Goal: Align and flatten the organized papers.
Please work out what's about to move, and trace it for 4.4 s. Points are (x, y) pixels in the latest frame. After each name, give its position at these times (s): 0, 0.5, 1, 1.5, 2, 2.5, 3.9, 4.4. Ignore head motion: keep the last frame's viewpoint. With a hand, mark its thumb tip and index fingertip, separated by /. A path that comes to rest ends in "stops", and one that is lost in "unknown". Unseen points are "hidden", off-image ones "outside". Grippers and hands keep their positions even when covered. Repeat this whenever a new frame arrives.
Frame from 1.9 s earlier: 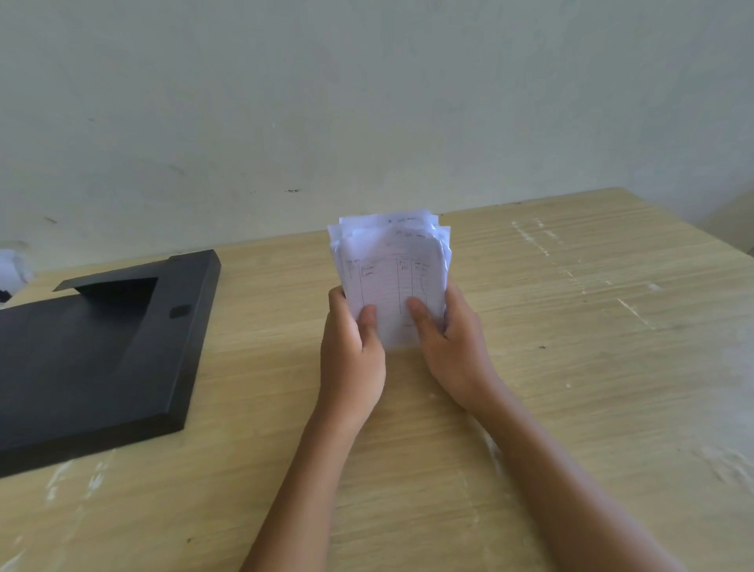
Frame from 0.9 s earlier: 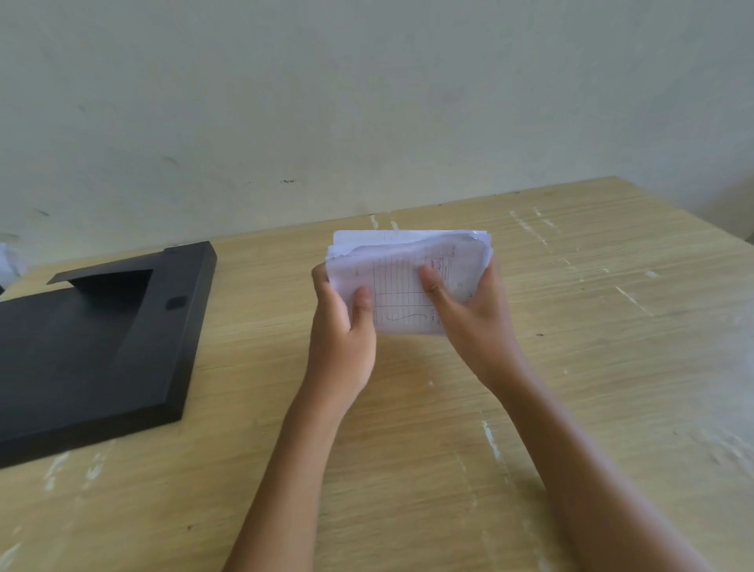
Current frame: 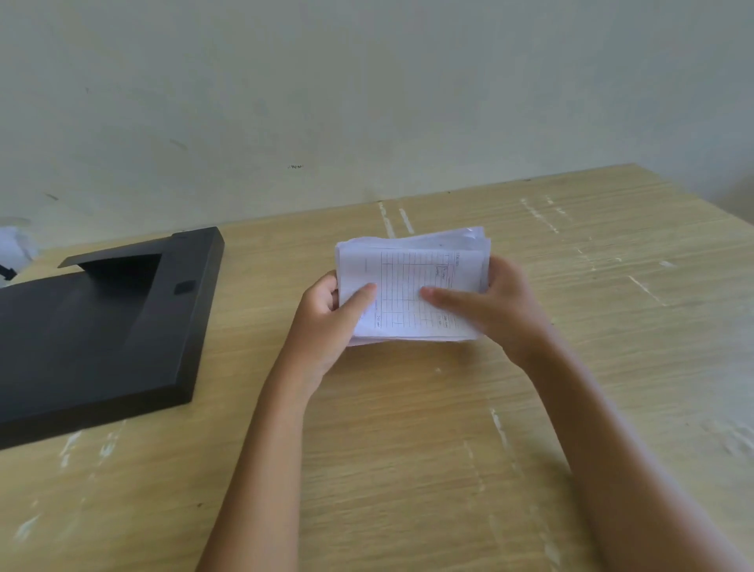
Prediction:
stack of white paper receipts: (412, 289) (410, 272) (402, 282) (403, 284) (404, 285) (384, 276) (383, 272) (405, 266)
left hand: (371, 287)/(371, 281) (364, 277)/(355, 252) (370, 288)/(336, 269) (424, 280)/(410, 235) (414, 260)/(418, 235) (356, 271)/(343, 261) (363, 274)/(357, 264) (419, 230)/(380, 177)
right hand: (424, 294)/(435, 271) (421, 271)/(443, 269) (420, 286)/(431, 284) (422, 290)/(420, 286) (414, 286)/(423, 281) (405, 267)/(402, 270) (395, 279)/(393, 266) (395, 296)/(394, 288)

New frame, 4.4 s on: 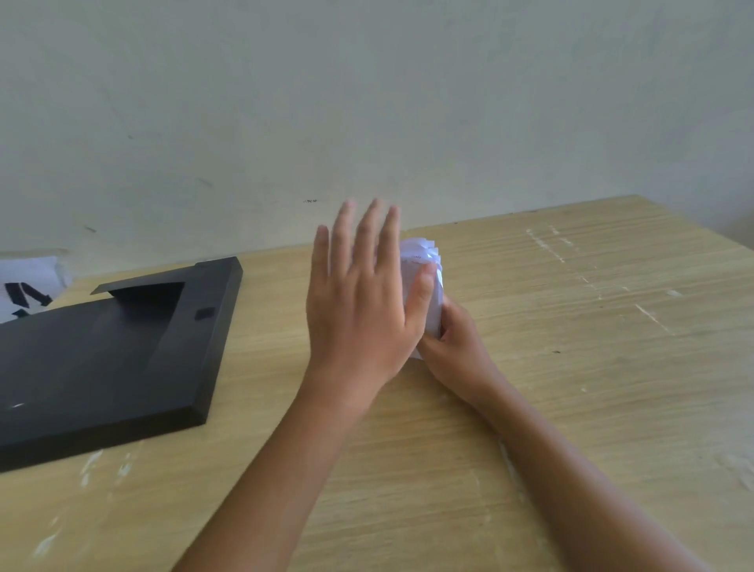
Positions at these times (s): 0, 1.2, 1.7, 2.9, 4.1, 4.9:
stack of white paper receipts: (412, 295) (399, 300) (383, 304) (390, 317) stops
left hand: (423, 262)/(388, 214) (378, 278)/(330, 227) (373, 320)/(337, 294) (370, 330)/(371, 305) stops
right hand: (402, 323)/(401, 316) (401, 310)/(400, 300) (406, 296)/(397, 290) (439, 279)/(432, 292) (427, 298)/(420, 275) (443, 290)/(430, 281)

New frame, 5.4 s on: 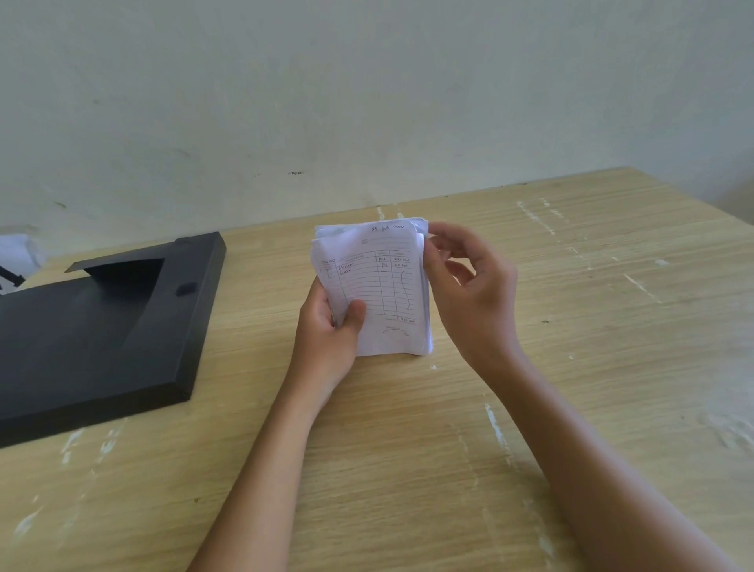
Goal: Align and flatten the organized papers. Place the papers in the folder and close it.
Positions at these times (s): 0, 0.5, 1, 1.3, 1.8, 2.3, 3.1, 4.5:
stack of white paper receipts: (376, 287) (368, 269) (375, 270) (330, 276) (43, 300) (30, 316) (110, 315) (100, 333)
left hand: (359, 301)/(359, 273) (346, 289)/(344, 273) (354, 300)/(348, 285) (303, 303)/(310, 290) (26, 336)/(23, 287) outside/(30, 325) (103, 323)/(104, 339) outside
right hand: (429, 245)/(428, 230) (400, 265)/(394, 259) (398, 284)/(400, 274) (362, 272)/(355, 287) (154, 278)/(154, 318) (121, 399)/(133, 348) (130, 395)/(141, 351) outside

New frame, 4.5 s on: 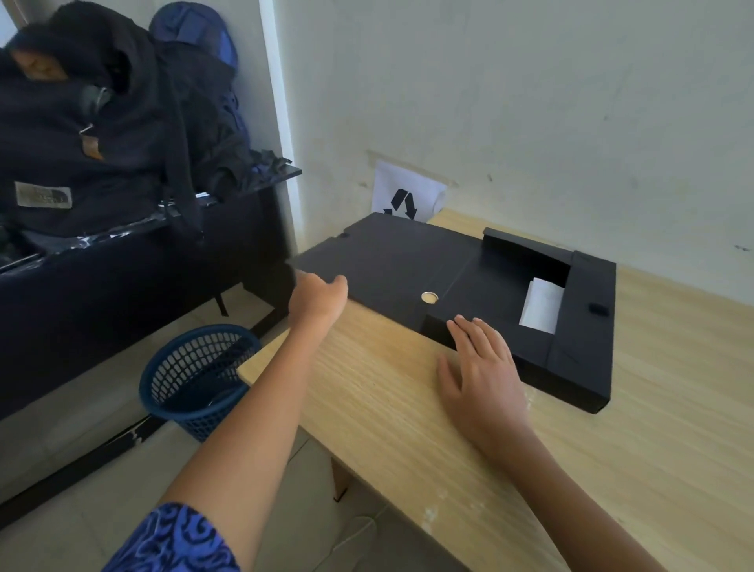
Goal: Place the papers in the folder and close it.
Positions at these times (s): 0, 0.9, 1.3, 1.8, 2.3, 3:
black box folder: (518, 309) (537, 309) (528, 313) (529, 313) (712, 371) outside
left hand: (338, 280)/(321, 284) (509, 315)/(538, 298) (502, 354)/(535, 347) (486, 360)/(489, 310) (626, 416)/(660, 379) (750, 423)/outside
right hand: (442, 353)/(453, 317) (650, 272)/(666, 263) (630, 344)/(607, 347) (613, 354)/(609, 349) (728, 455)/outside outside

